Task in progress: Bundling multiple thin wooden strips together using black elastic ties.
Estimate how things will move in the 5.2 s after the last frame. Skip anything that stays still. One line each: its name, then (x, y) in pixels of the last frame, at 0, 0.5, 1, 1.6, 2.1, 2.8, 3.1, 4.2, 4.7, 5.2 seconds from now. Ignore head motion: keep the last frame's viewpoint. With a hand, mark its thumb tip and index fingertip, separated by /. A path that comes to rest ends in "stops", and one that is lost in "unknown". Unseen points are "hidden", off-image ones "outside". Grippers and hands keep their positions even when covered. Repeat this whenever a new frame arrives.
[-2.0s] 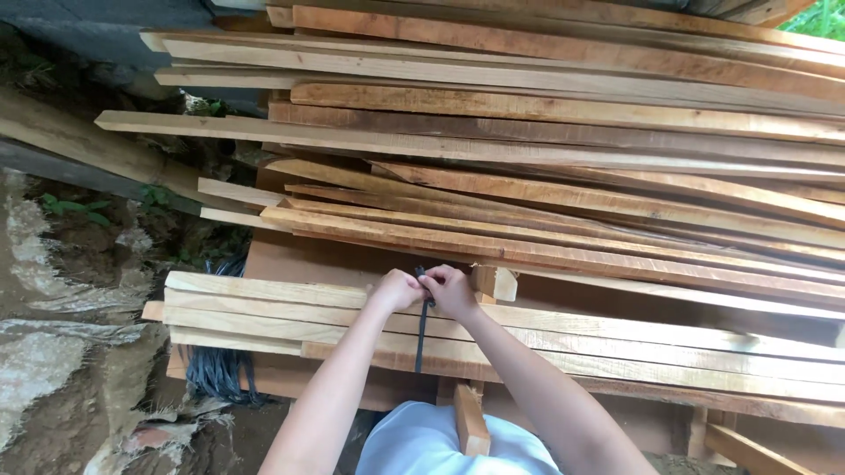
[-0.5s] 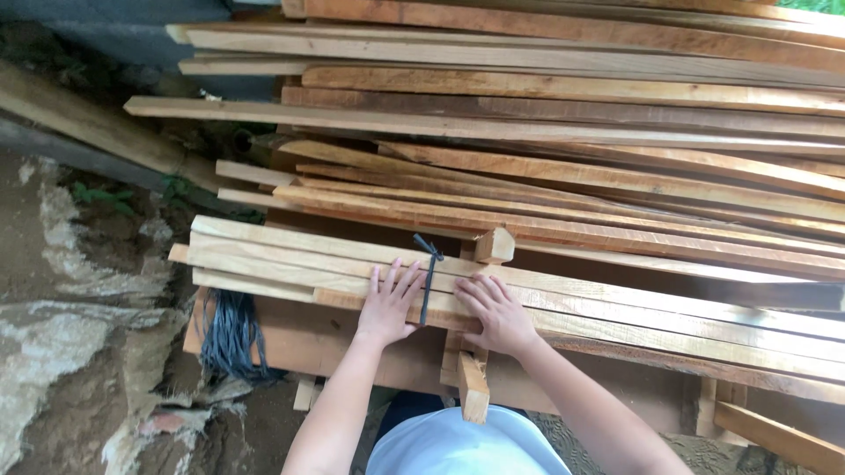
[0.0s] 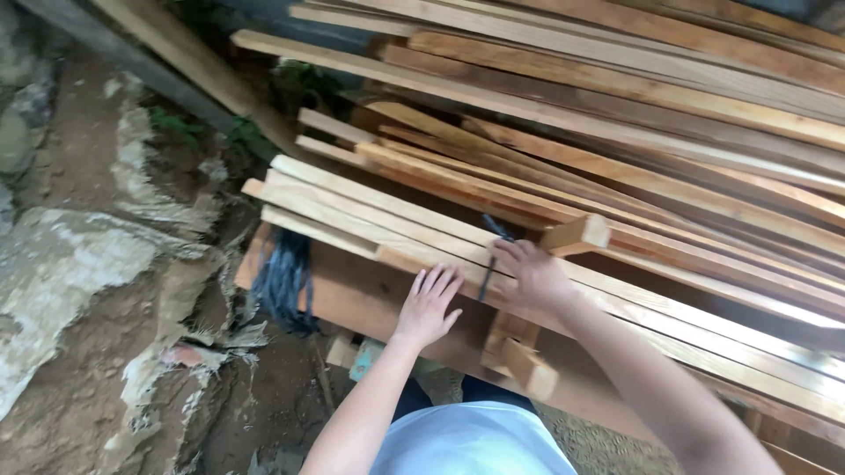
black elastic tie: hidden hidden (320, 306) (335, 275) (424, 277) (629, 320) (667, 402) (731, 449) (726, 441) (743, 429)
left hand: (458, 314)/(461, 277) (294, 324)/(303, 309) (300, 321)/(310, 305) (306, 320)/(305, 300) (352, 293)/(349, 293) (646, 322)/(647, 330) (695, 457)/(676, 471) (768, 405)/(708, 367) (707, 439)/(729, 361) (705, 431)/(736, 356)
right hand: (498, 289)/(492, 253) (348, 309)/(353, 294) (316, 291)/(326, 286) (338, 275)/(336, 287) (446, 284)/(446, 290) (663, 408)/(641, 402) (705, 409)/(678, 389) (783, 420)/(715, 420) (773, 416)/(709, 419) (755, 433)/(699, 427)

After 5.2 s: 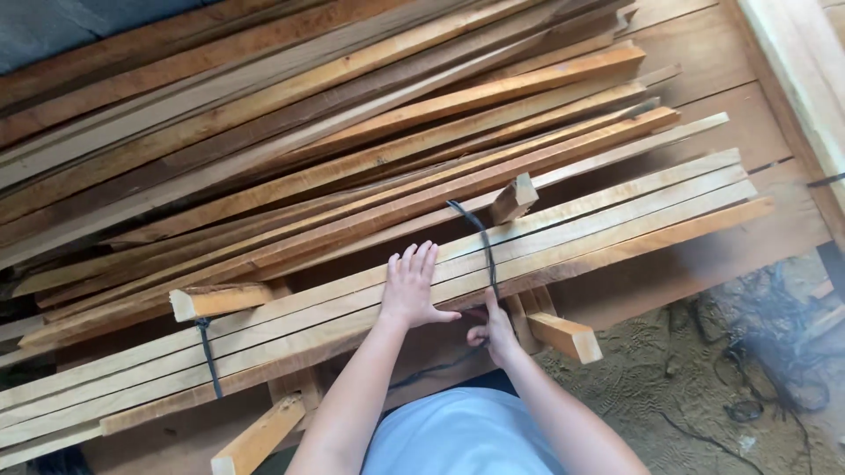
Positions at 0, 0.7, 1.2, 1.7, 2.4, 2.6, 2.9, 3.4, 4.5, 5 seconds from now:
black elastic tie: (492, 288) (443, 327) (422, 331) (422, 312) (426, 391) (427, 381) (409, 374) (412, 366) (453, 348) (433, 232)
left hand: (455, 319)/(435, 246) (428, 295)/(405, 277) (420, 316)/(417, 308) (429, 336)/(432, 323) (391, 353)/(393, 352) (402, 296)/(403, 293) (418, 235)/(407, 257) (449, 244)/(433, 256) (434, 243)/(417, 223) (438, 248)/(436, 241)
right hand: (490, 290)/(475, 306) (457, 366)/(454, 357) (450, 321)/(447, 312) (425, 325)/(423, 315) (433, 342)/(433, 357) (451, 320)/(447, 315) (476, 294)/(460, 289) (472, 296)/(453, 295) (469, 333)/(470, 326) (463, 321)/(455, 324)

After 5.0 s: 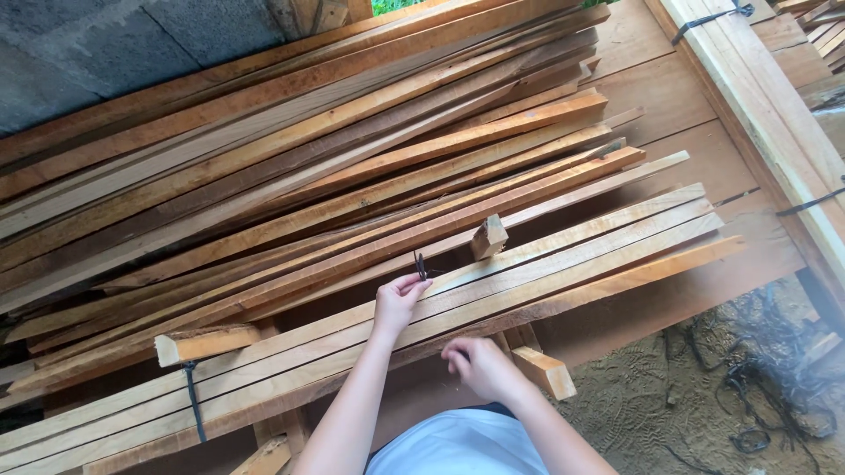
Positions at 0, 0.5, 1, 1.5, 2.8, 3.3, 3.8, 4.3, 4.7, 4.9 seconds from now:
black elastic tie: (421, 269) (437, 305) (441, 291) (439, 284) (417, 265) (425, 274) (423, 273) (410, 275) (418, 294) (419, 293)
left hand: (426, 285)/(424, 278) (427, 293)/(427, 289) (428, 285)/(430, 284) (423, 262)/(424, 265) (416, 270)/(420, 272) (420, 268)/(421, 284) (421, 285)/(423, 282) stops
right hand: (452, 357)/(444, 361) (425, 270)/(422, 272) (467, 317)/(459, 300) (437, 310)/(430, 310) (421, 279)/(418, 287) (417, 274)/(417, 287) (414, 279)/(436, 278) (430, 288)/(420, 284) (419, 295)/(415, 308) (419, 302)/(414, 307)

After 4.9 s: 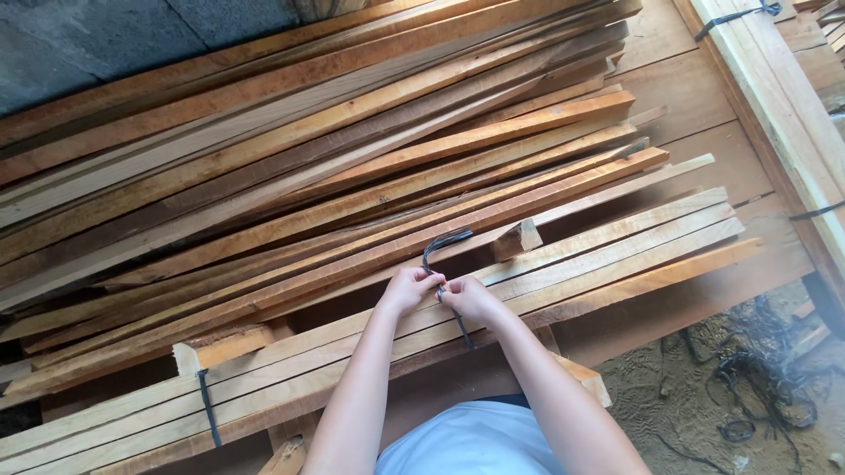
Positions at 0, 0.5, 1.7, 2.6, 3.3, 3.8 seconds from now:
black elastic tie: (442, 290) (440, 290) (442, 265) (446, 280) (447, 277) (443, 259)
left hand: (444, 281)/(444, 282) (443, 279)/(442, 280) (436, 255)/(439, 277) (445, 263)/(448, 277) stops
right hand: (444, 301)/(437, 306) (443, 301)/(435, 302) (451, 274)/(444, 282) (453, 300)/(452, 303) stops

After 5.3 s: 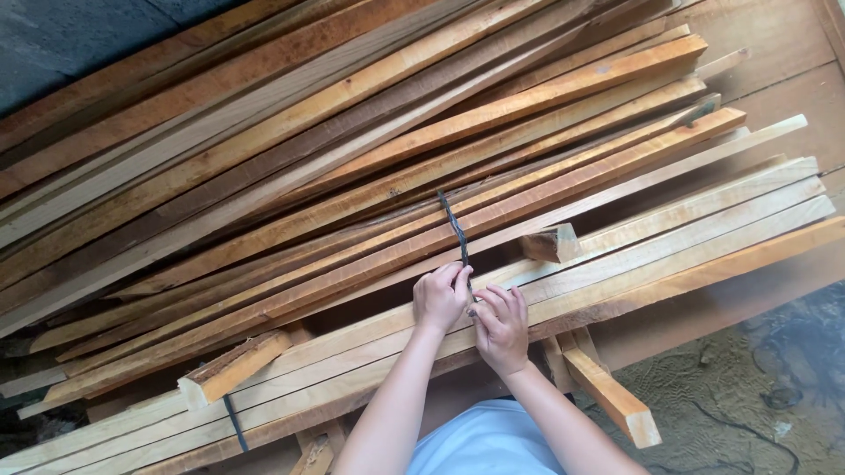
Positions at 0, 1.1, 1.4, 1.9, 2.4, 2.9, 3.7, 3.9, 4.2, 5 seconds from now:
left hand: (468, 269)/(466, 276) (467, 263)/(463, 273) (466, 265)/(466, 277) (465, 268)/(463, 277) (466, 260)/(464, 273) (458, 262)/(459, 267) (460, 277)/(477, 259) (464, 276)/(475, 272) (471, 276)/(475, 267) (468, 277)/(471, 274)
right hand: (469, 310)/(468, 309) (469, 306)/(470, 312) (475, 297)/(472, 312) (472, 306)/(471, 317) (472, 299)/(471, 307) (473, 278)/(465, 271) (471, 272)/(467, 277) (471, 272)/(469, 283) (470, 271)/(468, 286) (477, 278)/(470, 275)

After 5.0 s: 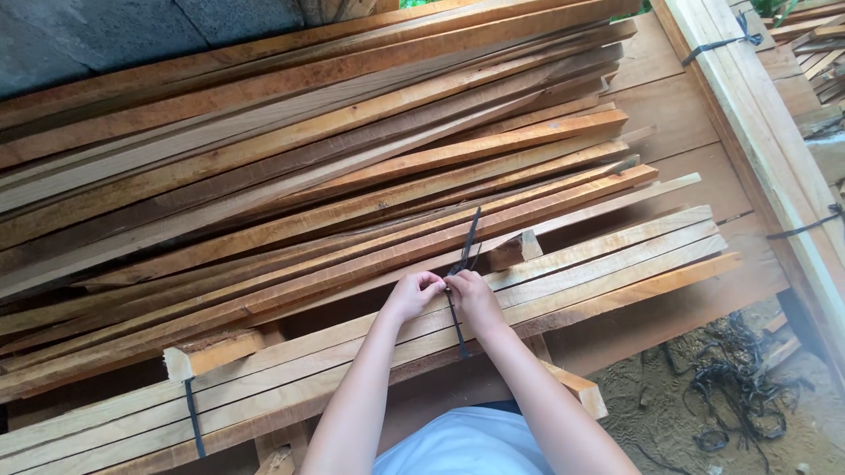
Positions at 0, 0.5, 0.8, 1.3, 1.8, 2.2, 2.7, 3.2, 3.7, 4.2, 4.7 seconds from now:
left hand: (442, 288)/(444, 287) (443, 289)/(445, 287) (442, 289)/(445, 287) (442, 287)/(443, 285) (426, 278)/(431, 280) (425, 272)/(429, 272) (425, 276)/(425, 277) (441, 292)/(439, 290) (438, 289)/(441, 289) (446, 364)/(417, 307) (433, 373)/(421, 313)
right hand: (450, 285)/(444, 283) (451, 292)/(449, 291) (448, 291)/(443, 296) (444, 296)/(449, 294) (456, 301)/(463, 306) (456, 308)/(463, 313) (457, 311)/(466, 317) (438, 275)/(437, 279) (435, 272)/(436, 272) (441, 327)/(441, 306) (440, 329)/(451, 301)

